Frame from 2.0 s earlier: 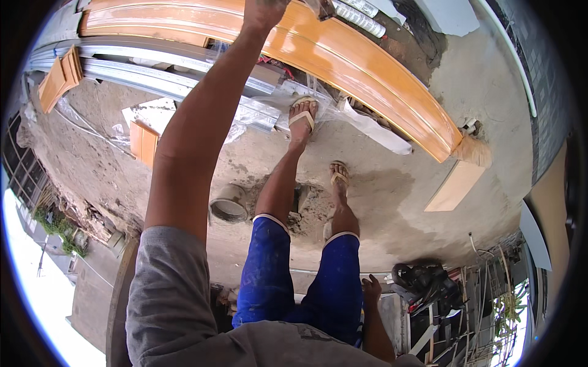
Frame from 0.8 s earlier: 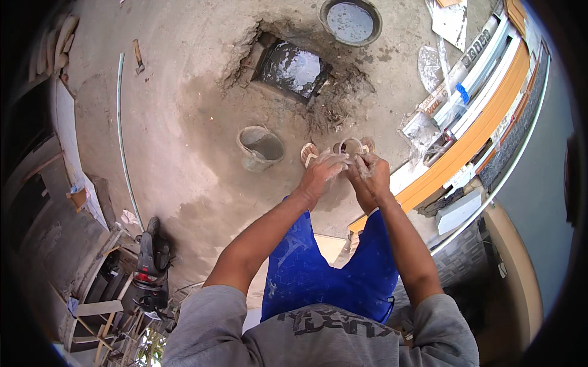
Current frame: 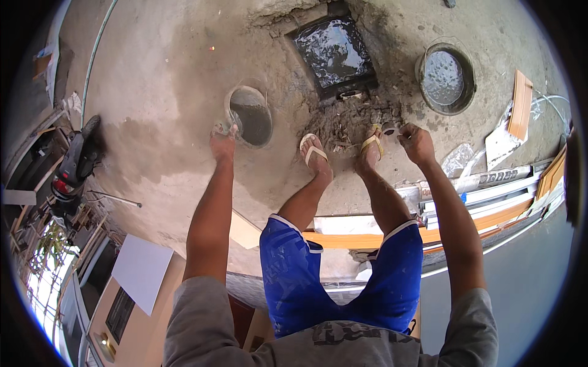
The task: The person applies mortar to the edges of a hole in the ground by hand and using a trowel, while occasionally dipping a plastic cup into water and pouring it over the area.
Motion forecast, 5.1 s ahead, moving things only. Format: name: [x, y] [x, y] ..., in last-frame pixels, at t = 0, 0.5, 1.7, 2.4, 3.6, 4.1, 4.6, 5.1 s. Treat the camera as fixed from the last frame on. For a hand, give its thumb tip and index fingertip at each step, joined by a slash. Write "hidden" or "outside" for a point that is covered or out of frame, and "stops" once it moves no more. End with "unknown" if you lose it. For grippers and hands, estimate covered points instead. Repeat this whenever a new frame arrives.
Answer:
clear plastic cup: [390, 134] [350, 121] [359, 48] [319, 51] [322, 55] [335, 81] [259, 21] [210, 22]
mortar bucket with wire handle: [248, 117] [229, 95] [210, 42] stops
left hand: [235, 127]/[220, 127] [199, 108]/[197, 107] [215, 67]/[201, 73] [212, 70]/[198, 74] [208, 79]/[200, 81] [217, 65]/[204, 68] [220, 67]/[207, 70] [222, 63]/[209, 68]
right hand: [401, 138]/[403, 134] [359, 115]/[358, 111] [370, 43]/[367, 40] [324, 53]/[326, 52] [323, 64]/[327, 68] [341, 83]/[341, 83] [271, 21]/[273, 19] [231, 24]/[229, 24]

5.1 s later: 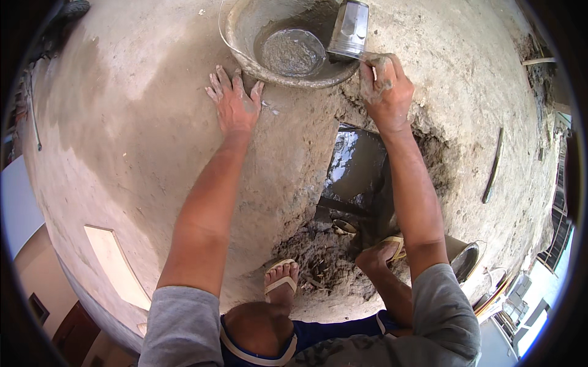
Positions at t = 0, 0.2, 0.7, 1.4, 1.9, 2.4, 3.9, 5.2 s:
clear plastic cup: [349, 30] [354, 35] [401, 90] [359, 147] [342, 144] [323, 165] [360, 30] [363, 152]
left hand: [258, 86]/[235, 74] [258, 87]/[236, 74] [250, 88]/[229, 75] [244, 84]/[224, 69] [240, 88]/[222, 71] [234, 88]/[216, 73] [258, 88]/[240, 73] [247, 87]/[226, 72]
right hand: [364, 66]/[370, 63] [363, 69]/[366, 64] [409, 102]/[415, 108] [360, 151]/[362, 152] [337, 150]/[337, 148] [318, 176]/[316, 177] [373, 62]/[377, 59] [368, 156]/[370, 156]

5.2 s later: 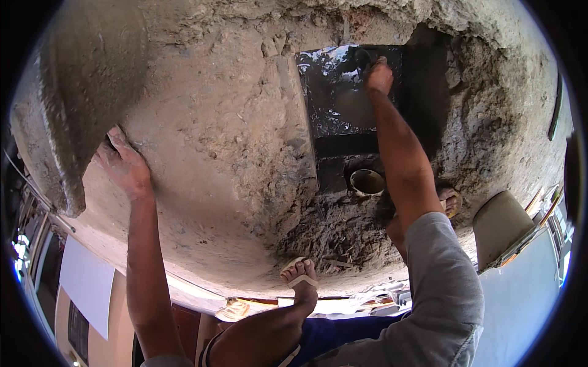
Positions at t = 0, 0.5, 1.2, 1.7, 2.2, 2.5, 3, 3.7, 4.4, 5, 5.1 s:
clear plastic cup: [366, 61] [351, 59] [338, 120] [355, 124] hidden hidden outside [366, 60] [342, 98] [362, 125] [365, 111]
left hand: [117, 128]/[96, 126] [110, 137]/[95, 127] [115, 127]/[94, 122] [125, 111]/[101, 112] [128, 110]/[107, 111] [128, 114]/[105, 113] [127, 117]/[104, 119] [114, 134]/[93, 126] [109, 138]/[91, 127] [129, 110]/[104, 113] [126, 113]/[101, 114]
right hand: [375, 65]/[377, 64] [345, 61]/[348, 69] [343, 136]/[344, 136] [382, 131]/[390, 121] unknown

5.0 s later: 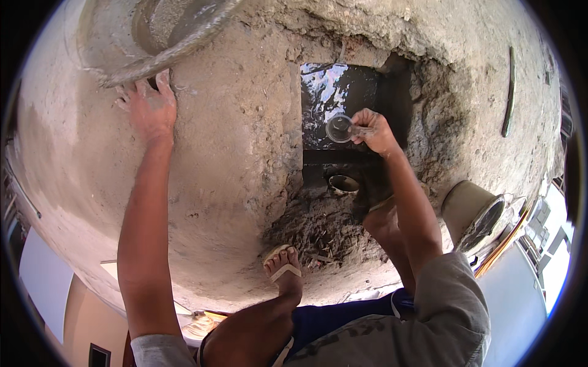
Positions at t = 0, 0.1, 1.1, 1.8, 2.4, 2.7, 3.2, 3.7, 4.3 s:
clear plastic cup: [339, 128] [347, 102] outside [333, 116] [318, 88] [313, 93] [309, 138] [335, 135] outside
left hand: [162, 74]/[135, 71] [159, 75]/[133, 70] [167, 72]/[140, 69] [154, 80]/[134, 76] [148, 78]/[125, 74] [149, 81]/[128, 77] [152, 77]/[129, 68] [160, 80]/[138, 74] [166, 70]/[139, 67]
right hand: [351, 131]/[353, 128] [364, 105]/[370, 100] outside [340, 121]/[345, 118] [324, 89]/[326, 84] [310, 102]/[311, 102] [309, 148]/[311, 149] [346, 134]/[347, 130] outside

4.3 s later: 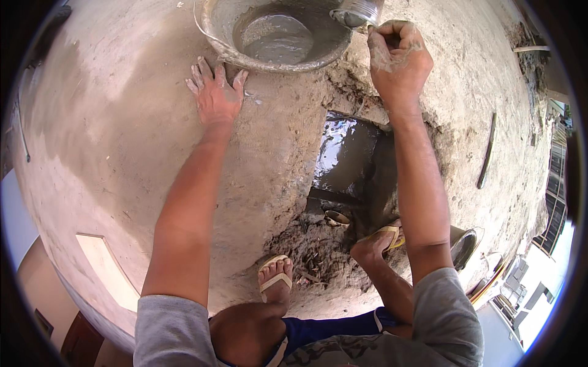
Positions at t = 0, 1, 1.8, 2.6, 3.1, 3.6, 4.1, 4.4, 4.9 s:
clear plastic cup: [359, 12] [353, 158] [319, 132] [320, 189] [390, 73] [321, 22] [393, 51] [353, 161] [344, 136]
left hand: [240, 75]/[216, 62] [232, 78]/[205, 65] [203, 82]/[192, 69] [220, 79]/[201, 64] [231, 78]/[209, 62] [238, 76]/[216, 63] [237, 76]/[214, 62] [229, 77]/[205, 63] [229, 73]/[204, 56]
right hand: [374, 35]/[383, 33] [356, 166]/[361, 166] [313, 142]/[313, 138] [329, 186]/[327, 184] [396, 95]/[404, 95] [350, 27]/[349, 26] [392, 63]/[405, 65] [356, 168]/[361, 168] [349, 137]/[352, 136]

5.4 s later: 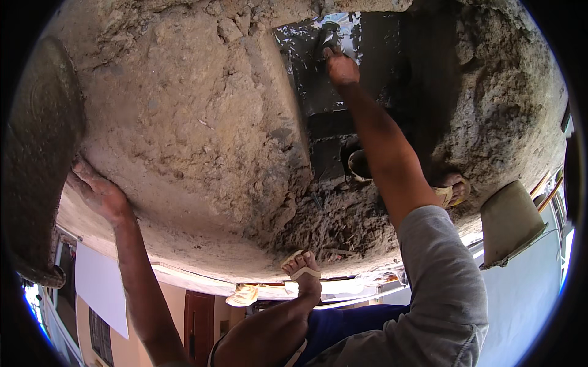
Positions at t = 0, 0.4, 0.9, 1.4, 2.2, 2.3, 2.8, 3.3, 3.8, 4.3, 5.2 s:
clear plastic cup: [329, 39] [323, 90] [338, 118] hidden [290, 36] [355, 75] [324, 63] [309, 48] [318, 88] [329, 113] hidden
left hand: [82, 166]/[66, 155] [80, 164]/[64, 156] [96, 140]/[77, 140] [95, 135]/[71, 140] [94, 141]/[74, 145] [96, 131]/[76, 136] [88, 145]/[74, 142] [77, 161]/[62, 157] [80, 162]/[62, 154] [94, 139]/[76, 139] [101, 131]/[78, 134]
right hand: [331, 58]/[327, 50] [332, 110]/[330, 106] [352, 114]/[355, 109] unknown

